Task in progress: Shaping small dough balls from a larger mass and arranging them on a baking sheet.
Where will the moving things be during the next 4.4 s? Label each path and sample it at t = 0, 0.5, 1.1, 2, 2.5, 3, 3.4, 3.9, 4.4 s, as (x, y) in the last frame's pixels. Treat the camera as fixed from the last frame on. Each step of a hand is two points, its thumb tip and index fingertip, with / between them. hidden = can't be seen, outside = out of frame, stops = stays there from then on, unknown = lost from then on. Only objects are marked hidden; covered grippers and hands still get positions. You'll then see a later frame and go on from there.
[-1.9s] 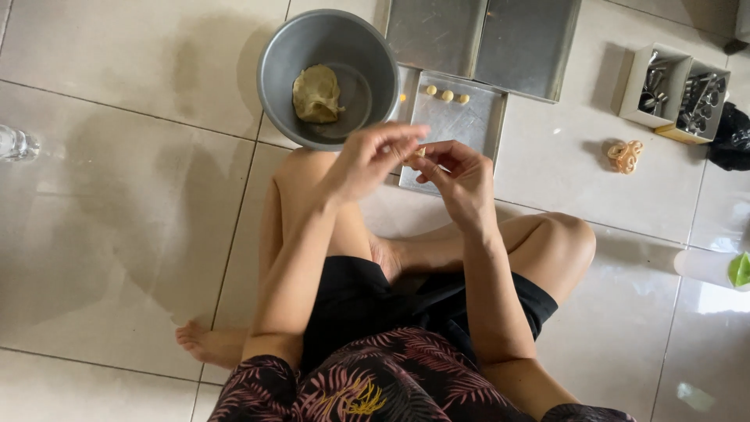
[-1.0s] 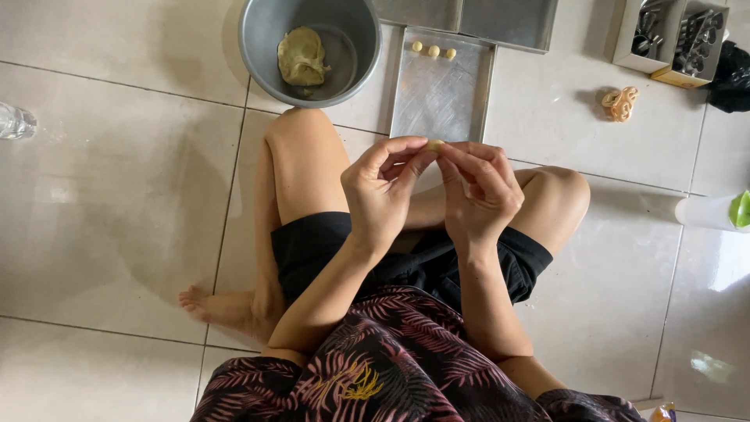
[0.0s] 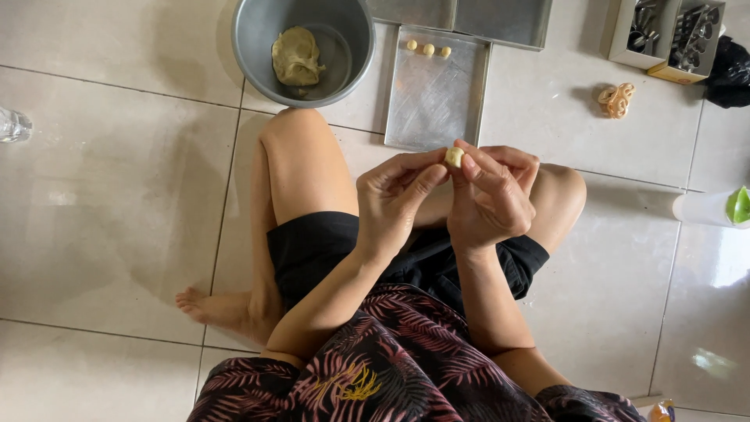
small yellow dough ball: (455, 157) (443, 152) (434, 164) (494, 124) (482, 121) (425, 137) (428, 141) (431, 147) (434, 152)
left hand: (444, 165)/(442, 157) (436, 160)/(435, 142) (433, 171)/(428, 155) (303, 68)/(303, 63) (298, 43)/(299, 27) (424, 78)/(472, 48) (420, 100)/(508, 61) (388, 128)/(449, 91) (400, 67)/(498, 49)
right hand: (440, 155)/(453, 155) (434, 156)/(458, 152) (428, 173)/(434, 153) (486, 133)/(501, 111) (473, 132)/(489, 117) (431, 146)/(446, 93) (389, 217)/(375, 73) (409, 178)/(427, 46) (480, 171)/(459, 37)

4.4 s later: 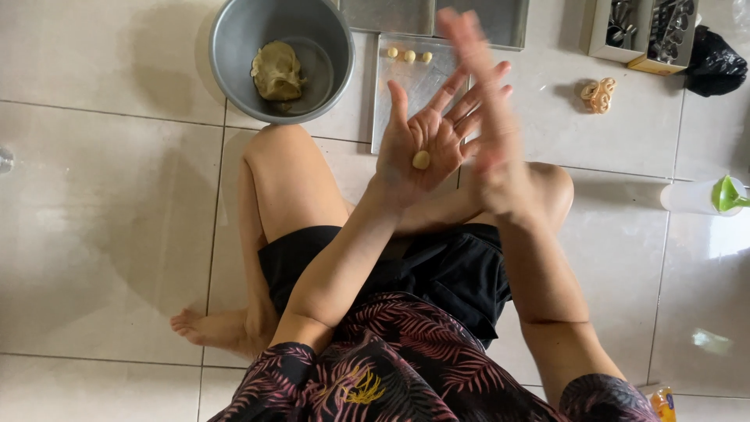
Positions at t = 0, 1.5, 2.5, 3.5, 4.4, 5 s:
left hand: (384, 79)/(477, 59) (370, 85)/(462, 60) (368, 135)/(445, 85) (377, 115)/(453, 84) (386, 88)/(463, 71) (373, 86)/(450, 59)
right hand: (463, 177)/(437, 49) (412, 172)/(413, 148) (350, 229)/(324, 130) (379, 195)/(381, 92) (440, 164)/(424, 149) (420, 158)/(423, 141)

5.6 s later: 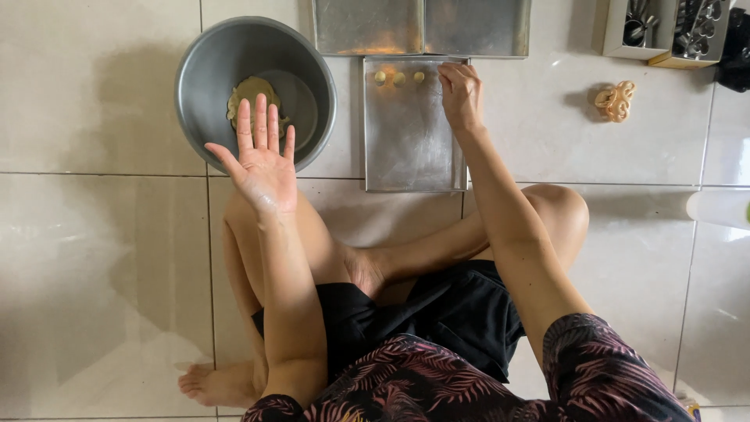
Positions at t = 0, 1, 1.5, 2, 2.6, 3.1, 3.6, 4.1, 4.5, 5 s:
small yellow dough ball: hidden hidden hidden hidden (329, 121) (418, 174) (444, 195) (448, 231) (442, 218) (445, 220)
left hand: (209, 151)/(247, 101) (191, 148)/(220, 98) (268, 112)/(278, 78) (290, 109)/(293, 104) (290, 119)/(297, 113) (418, 183)/(417, 166) (431, 212)/(422, 182) (443, 230)/(440, 220) (442, 222)/(431, 190) (441, 222)/(439, 211)
right hand: (442, 78)/(438, 67) (426, 78)/(423, 67) (306, 100)/(308, 93) (311, 110)/(308, 110) (335, 128)/(335, 117) (423, 178)/(427, 166) (443, 200)/(457, 186) (448, 225)/(461, 220) (440, 226)/(450, 209) (449, 213)/(452, 210)

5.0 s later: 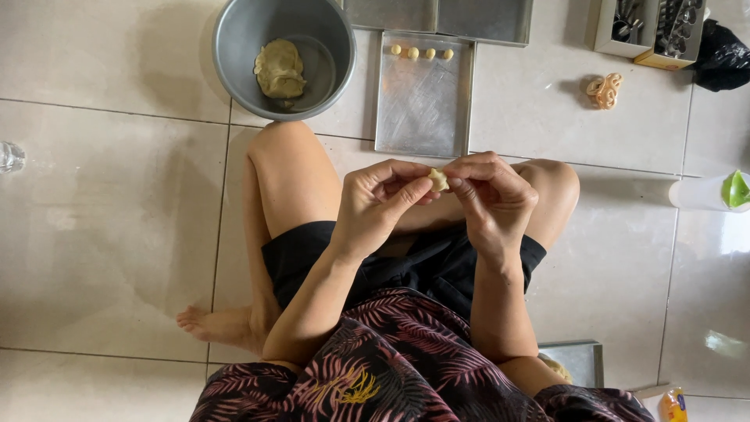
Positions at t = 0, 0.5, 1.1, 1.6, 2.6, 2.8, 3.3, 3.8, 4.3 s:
small yellow dough ball: (438, 181) (434, 182) (446, 179) (444, 181) (423, 171) (419, 169) hidden hidden hidden
left hand: (434, 181)/(434, 172) (432, 182)/(430, 179) (441, 185)/(439, 172) (441, 183)/(433, 168) (396, 106)/(460, 91) (417, 109)/(464, 82) (375, 147)/(430, 89) (366, 112)/(453, 76) (364, 171)/(422, 90)
right hand: (443, 174)/(446, 172) (437, 189)/(442, 172) (452, 175)/(459, 167) (441, 184)/(447, 174) (413, 200)/(412, 162) (461, 200)/(489, 106) (376, 252)/(351, 139) (365, 264)/(332, 151) (376, 239)/(354, 120)

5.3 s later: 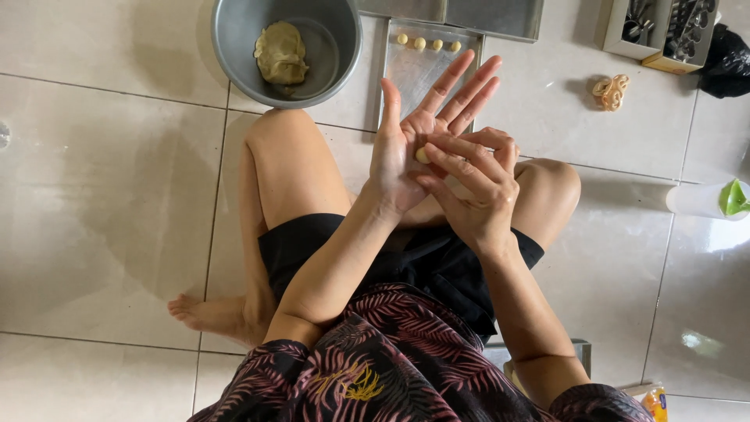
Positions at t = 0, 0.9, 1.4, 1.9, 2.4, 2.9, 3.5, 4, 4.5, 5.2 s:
small yellow dough ball: (423, 155) (451, 99) (456, 80) (460, 63) (464, 48) (461, 50) stops
small yellow dough ball: hidden hidden hidden hidden hidden hidden hidden hidden (315, 53) (422, 147)
left hand: (378, 80)/(471, 56) (291, 114)/(349, 82) (264, 119)/(320, 88) (266, 118)/(318, 86) (258, 115)/(309, 81) (246, 89)/(251, 60) (266, 60)/(269, 55) (277, 61)/(277, 59) (276, 63)/(277, 59) (412, 151)/(415, 133)
right hand: (420, 174)/(430, 150) (445, 104)/(451, 89) (461, 58)/(460, 44) (446, 54)/(446, 45) (465, 53)/(461, 41) (456, 32)/(457, 4) (288, 55)/(293, 58) (286, 67)/(290, 67) (326, 52)/(321, 53) (419, 163)/(421, 147)

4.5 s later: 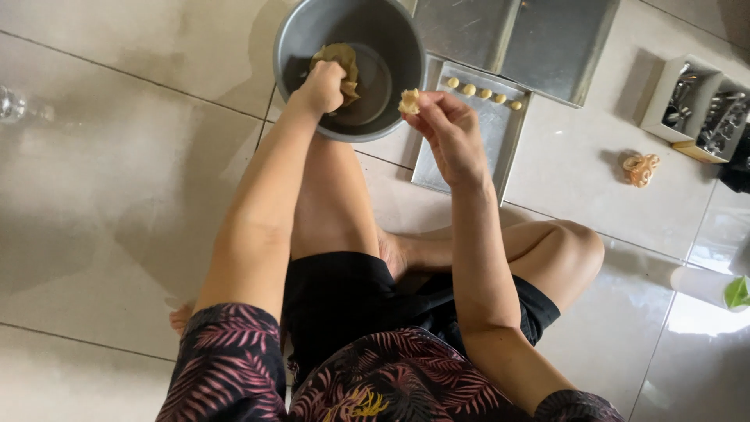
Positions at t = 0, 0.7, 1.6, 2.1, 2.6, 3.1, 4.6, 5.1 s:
small yellow dough ball: (409, 102) (520, 221) (544, 240) (535, 251) (529, 241) (525, 235) hidden hidden
left hand: (338, 88)/(340, 84) (509, 223)/(520, 209) (552, 249)/(550, 233) (543, 253)/(536, 240) (541, 248)/(537, 229) (529, 240)/(523, 231) (495, 217)/(527, 151) (450, 153)/(530, 132)
right hand: (421, 103)/(415, 103) (510, 234)/(519, 221) (542, 236)/(551, 230) (540, 246)/(544, 238) (532, 244)/(539, 237) (536, 238)/(540, 235) (526, 247)/(570, 161) (469, 288)/(464, 157)

